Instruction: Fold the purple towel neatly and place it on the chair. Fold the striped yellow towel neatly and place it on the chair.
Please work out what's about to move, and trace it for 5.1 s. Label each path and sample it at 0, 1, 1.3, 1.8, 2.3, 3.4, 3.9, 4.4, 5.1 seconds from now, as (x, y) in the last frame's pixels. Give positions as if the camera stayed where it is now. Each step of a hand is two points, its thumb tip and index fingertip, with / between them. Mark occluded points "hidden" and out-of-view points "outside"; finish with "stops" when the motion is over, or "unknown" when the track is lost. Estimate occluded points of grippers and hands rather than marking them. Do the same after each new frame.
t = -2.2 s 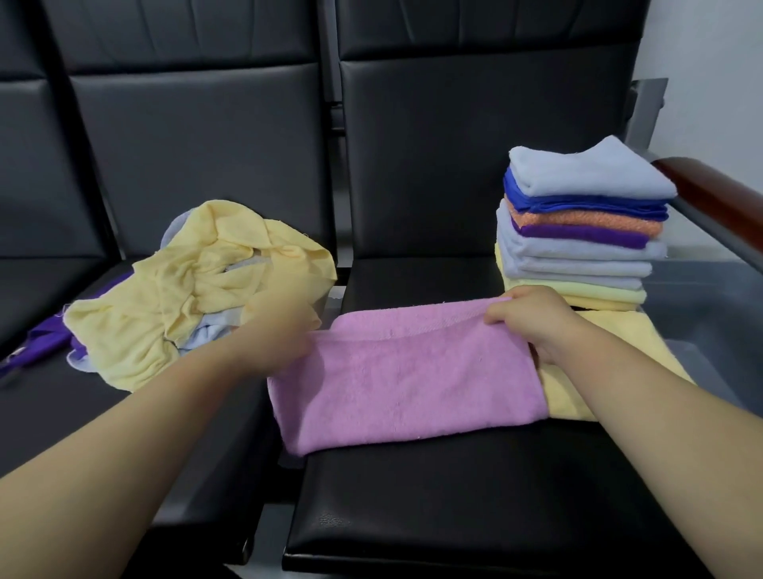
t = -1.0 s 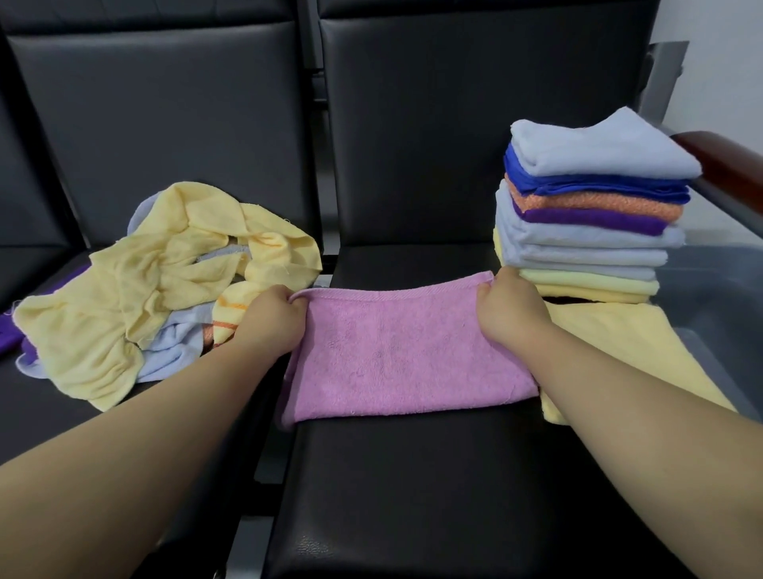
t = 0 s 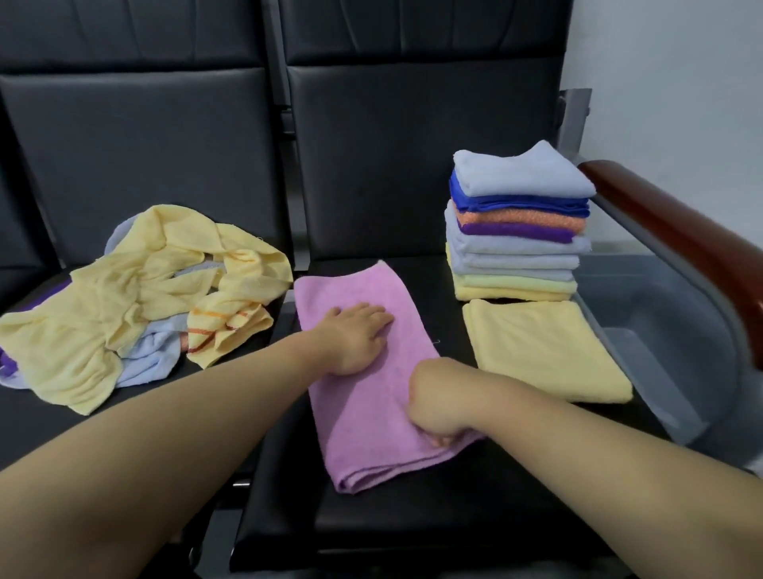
light purple towel: (376, 380) (377, 347) (370, 343) (369, 403) (370, 384) (502, 328) (500, 342) (558, 325) (558, 325)
left hand: (382, 335)/(388, 315) (345, 433)/(354, 427) (299, 397)/(299, 390) (287, 366)/(289, 363) (300, 328)/(294, 327) (473, 285)/(467, 291) (478, 306)/(458, 308) (306, 316)/(285, 302) (119, 330)/(111, 325)
right hand: (434, 413)/(438, 425) (411, 461)/(417, 434) (420, 413)/(436, 412) (422, 366)/(408, 356) (420, 329)/(421, 321) (585, 291)/(601, 291) (578, 312)/(603, 301) (372, 328)/(384, 294) (229, 321)/(236, 309)

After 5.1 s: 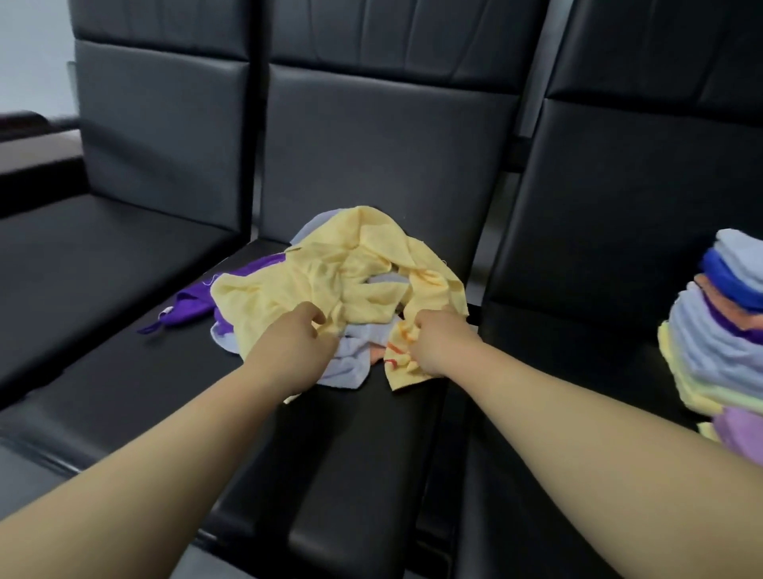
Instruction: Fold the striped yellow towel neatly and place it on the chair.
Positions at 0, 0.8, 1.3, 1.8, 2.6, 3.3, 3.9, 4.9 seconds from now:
striped yellow towel: (417, 286) (570, 438) (662, 496) (646, 449) (652, 461) (654, 427) (665, 424) (649, 436)
left hand: (332, 328)/(321, 319) (549, 343)/(532, 332) outside/(703, 470) (646, 389)/(653, 403) (649, 373)/(630, 387) (640, 391)/(625, 372) (672, 386)/(647, 368) (656, 474)/(634, 450)
right hand: (417, 346)/(421, 333) (657, 404)/(681, 432) (724, 448)/(733, 431) (703, 460)/(700, 452) (692, 494)/(698, 480) (732, 454)/(683, 403) (740, 439)/(693, 400) (723, 439)/(714, 440)

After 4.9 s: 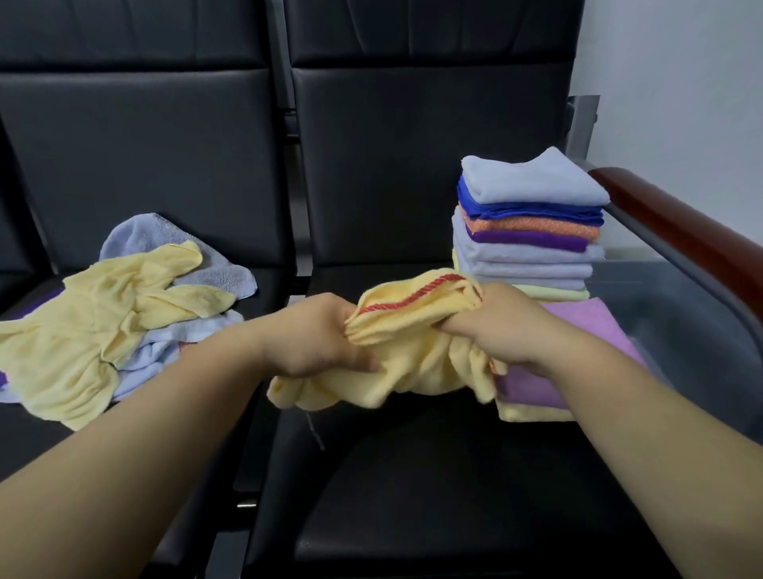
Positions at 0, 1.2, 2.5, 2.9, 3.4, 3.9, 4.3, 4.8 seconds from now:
striped yellow towel: (399, 340) (389, 328) (364, 202) (375, 390) (370, 430) stops
left hand: (382, 368)/(369, 355) (357, 345)/(351, 337) (240, 135)/(237, 126) (269, 441)/(282, 408) (287, 452)/(302, 434) (318, 373)/(302, 380) (319, 367)/(317, 369) (294, 345)/(296, 361)
right hand: (431, 323)/(441, 326) (421, 322)/(414, 311) (475, 133)/(479, 134) (446, 439)/(459, 407) (435, 454)/(430, 432) (411, 380)/(419, 370) (417, 353)/(423, 345) (422, 343)/(421, 342)

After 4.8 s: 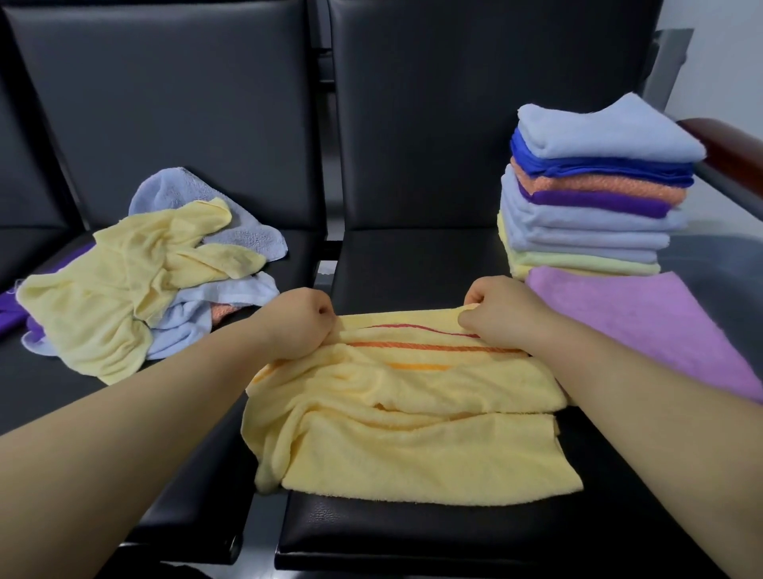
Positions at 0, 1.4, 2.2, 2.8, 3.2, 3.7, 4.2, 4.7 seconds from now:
striped yellow towel: (408, 408) (403, 397) (396, 385) (410, 196) (408, 366) (398, 353) (402, 343) (411, 357)
left hand: (329, 311)/(330, 327) (296, 313)/(266, 313) (248, 312)/(228, 326) (197, 132)/(212, 148) (237, 319)/(238, 332) (251, 291)/(252, 305) (289, 271)/(282, 267) (381, 314)/(358, 310)
right hand: (467, 315)/(465, 313) (506, 298)/(514, 305) (499, 291)/(502, 288) (604, 132)/(597, 140) (543, 342)/(576, 359) (536, 293)/(538, 301) (505, 273)/(512, 262) (472, 341)/(469, 347)

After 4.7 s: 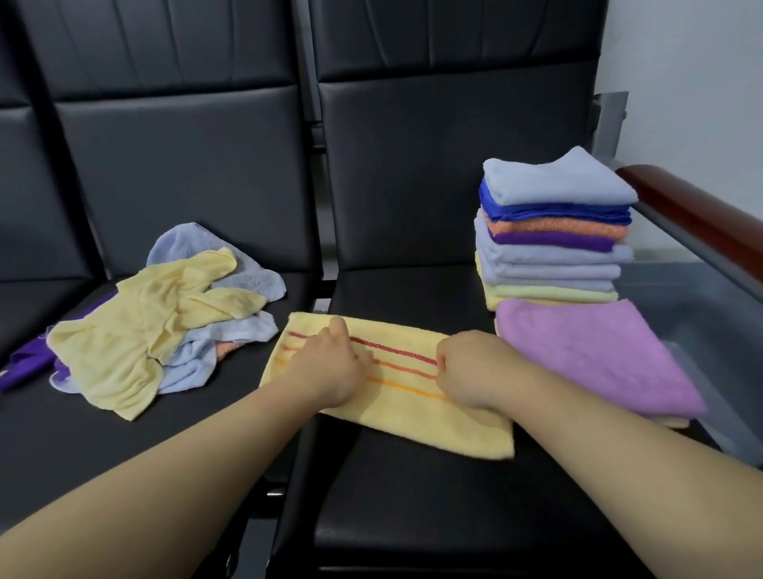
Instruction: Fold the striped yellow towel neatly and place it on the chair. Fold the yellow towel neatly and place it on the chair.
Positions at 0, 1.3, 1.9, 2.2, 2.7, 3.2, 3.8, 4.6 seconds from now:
striped yellow towel: (393, 384) (418, 385) (410, 419) (413, 392) (415, 387) (409, 364) (568, 340) (607, 332)
left hand: (366, 345)/(346, 343) (384, 454)/(389, 439) (336, 397)/(332, 402) (342, 343)/(348, 334) (370, 332)/(352, 336) (360, 312)/(349, 330) (521, 284)/(514, 299) (391, 316)/(371, 297)
right hand: (447, 367)/(446, 374) (426, 506)/(423, 451) (446, 424)/(427, 412) (464, 343)/(453, 332) (459, 349)/(480, 338) (450, 330)/(465, 323) (633, 301)/(652, 304) (473, 324)/(484, 297)

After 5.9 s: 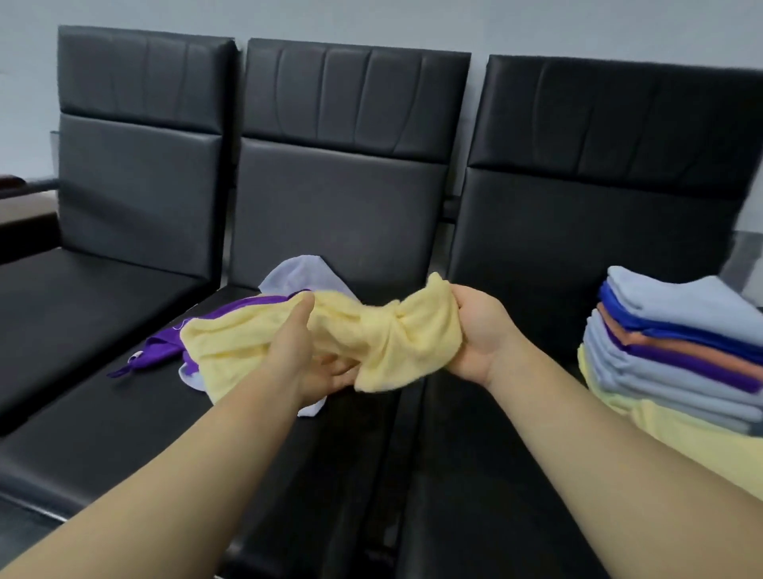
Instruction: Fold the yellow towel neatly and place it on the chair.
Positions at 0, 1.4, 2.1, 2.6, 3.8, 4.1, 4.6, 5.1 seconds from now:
plain pale yellow towel: (340, 337) (573, 462) (571, 465) (562, 471) (561, 448) (551, 461) stops
left hand: (327, 295)/(348, 321) (536, 397)/(542, 390) (533, 369)/(526, 393) (548, 451)/(517, 447) (548, 431)/(525, 414) (570, 436)/(551, 408) (540, 392)/(540, 375) (527, 387)/(529, 368)
right hand: (429, 284)/(401, 303) (617, 431)/(611, 416) (617, 407)/(616, 417) (602, 444)/(613, 458) (605, 451)/(588, 423) (595, 465)/(600, 472) (588, 495)/(585, 465) (589, 502)/(571, 448)

